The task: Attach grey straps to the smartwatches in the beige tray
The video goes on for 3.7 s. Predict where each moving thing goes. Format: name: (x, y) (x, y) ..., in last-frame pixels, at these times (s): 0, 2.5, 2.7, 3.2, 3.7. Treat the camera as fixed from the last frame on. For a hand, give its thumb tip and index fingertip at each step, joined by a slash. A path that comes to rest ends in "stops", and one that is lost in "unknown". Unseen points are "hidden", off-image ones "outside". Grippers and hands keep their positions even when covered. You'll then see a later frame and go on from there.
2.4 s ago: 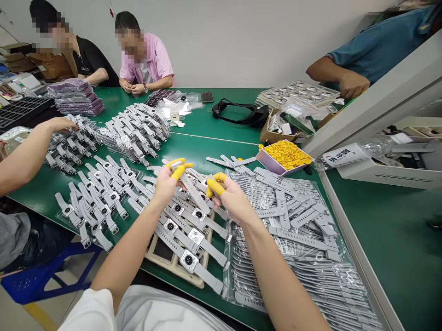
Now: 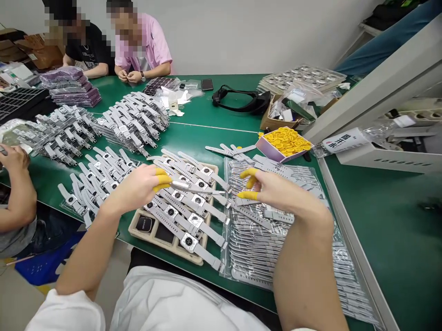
silver smartwatch: (180, 185) (184, 167) (193, 156) (197, 172) (196, 172)
grey perforated strap: hidden hidden (225, 177) (207, 184) (204, 185)
left hand: (165, 184)/(173, 188) (186, 175)/(186, 166) (198, 159)/(200, 153) (192, 178)/(207, 165) (192, 179)/(208, 167)

